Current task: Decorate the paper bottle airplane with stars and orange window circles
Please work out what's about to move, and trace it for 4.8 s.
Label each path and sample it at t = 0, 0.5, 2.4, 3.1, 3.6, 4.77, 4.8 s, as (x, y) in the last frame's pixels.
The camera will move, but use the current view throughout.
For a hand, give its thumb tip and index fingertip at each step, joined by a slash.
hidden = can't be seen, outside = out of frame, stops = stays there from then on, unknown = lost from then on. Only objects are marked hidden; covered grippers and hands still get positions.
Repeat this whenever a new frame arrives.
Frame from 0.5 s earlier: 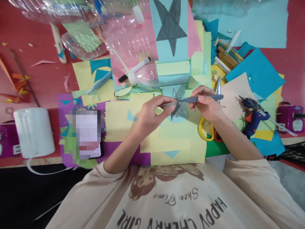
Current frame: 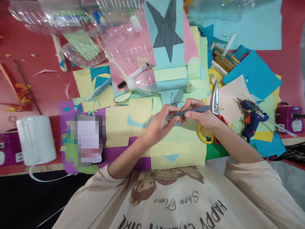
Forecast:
dark gray marker: (192, 111) (191, 112) (132, 112) stops
cream marker: (60, 52) (60, 52) (93, 92) (121, 99) hidden (108, 105) (108, 105)
yellow marker: (233, 59) (233, 59) (233, 59) hidden hidden (229, 42) (228, 42)
left hand: (181, 117)/(180, 111) (182, 119)/(181, 113) (89, 103)/(86, 104) (123, 103)/(122, 97) (125, 105)/(127, 99) (145, 111)/(148, 109) (145, 111)/(149, 109)
right hand: (184, 114)/(183, 113) (182, 117)/(182, 115) (192, 93)/(191, 95) (224, 66)/(221, 64) (231, 58)/(230, 55) (229, 59)/(227, 55) (227, 60)/(227, 56)

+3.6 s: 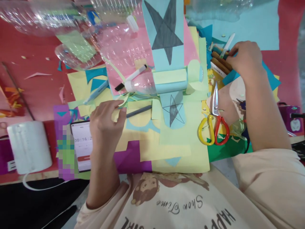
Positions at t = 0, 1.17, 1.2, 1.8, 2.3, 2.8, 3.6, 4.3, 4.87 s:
teal marker: (218, 49) (219, 52) (218, 52) (196, 123) (230, 105) (199, 106) (195, 113) stops
yellow marker: hidden (227, 42) (227, 42) (234, 48) stops
left hand: (123, 108)/(125, 102) (144, 114)/(148, 111) (145, 114)/(148, 112) (180, 135)/(177, 129) (168, 133)/(160, 139) (163, 111)/(162, 110) (169, 116)/(166, 103) stops
right hand: (230, 59)/(229, 55) (228, 59)/(226, 55) (226, 60)/(225, 56) (184, 119)/(187, 125) (215, 104)/(216, 111) (187, 105)/(186, 107) (182, 116)/(184, 118) (182, 114)/(185, 117) (183, 113)/(185, 116)

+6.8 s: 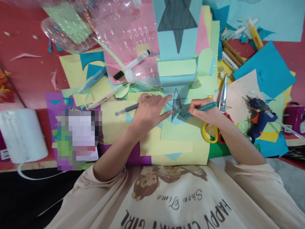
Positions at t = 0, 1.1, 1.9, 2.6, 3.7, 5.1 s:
left hand: (172, 111)/(170, 97) (172, 111)/(170, 97) (172, 111)/(170, 98) (171, 110)/(169, 97) (168, 105)/(170, 96) (171, 108)/(170, 96)
right hand: (190, 110)/(195, 115) (191, 106)/(192, 112) (186, 108)/(197, 113) (186, 107)/(194, 112) (182, 107)/(188, 110) (183, 111)/(191, 115)

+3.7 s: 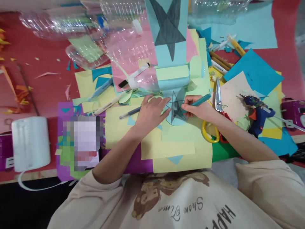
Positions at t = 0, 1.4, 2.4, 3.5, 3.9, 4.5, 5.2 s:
teal marker: (198, 102) (195, 107) (195, 106) (204, 103) (197, 106) (194, 111) hidden
left hand: (168, 108)/(169, 100) (171, 111)/(168, 100) (171, 111)/(169, 101) (171, 111)/(172, 105) (175, 115)/(172, 105) (176, 116)/(181, 116) (153, 97)/(156, 92)
right hand: (180, 108)/(186, 110) (181, 111)/(189, 114) (184, 112)/(192, 114) (185, 104)/(187, 107) (185, 108)/(180, 106) (178, 122)/(181, 118) (219, 79)/(218, 62)

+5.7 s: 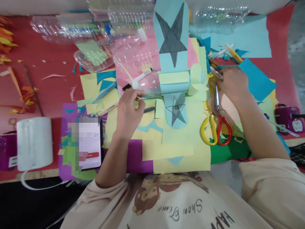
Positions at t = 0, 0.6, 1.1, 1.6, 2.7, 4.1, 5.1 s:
white marker with green end: (218, 74) (215, 75) (225, 65) (196, 123) (194, 117) (198, 103) (197, 106)
left hand: (140, 101)/(146, 98) (153, 105)/(159, 103) (158, 109)/(163, 107) (179, 126)/(179, 127) (185, 126)/(182, 128) (169, 115)/(170, 104) (169, 115)/(170, 105)
right hand: (219, 80)/(219, 74) (215, 83)/(218, 75) (222, 74)/(224, 76) (184, 129)/(180, 125) (187, 122)/(183, 124) (185, 103)/(185, 104) (185, 109)/(186, 111)

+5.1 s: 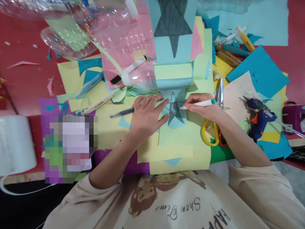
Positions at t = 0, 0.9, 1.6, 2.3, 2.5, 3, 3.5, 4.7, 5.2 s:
right hand: (185, 106)/(186, 109) (185, 106)/(187, 108) (186, 102)/(186, 105) (187, 101)/(188, 105) (187, 102)/(188, 106) (188, 100)/(188, 104) (188, 101)/(189, 105) (191, 101)/(192, 106) (190, 102)/(191, 107)

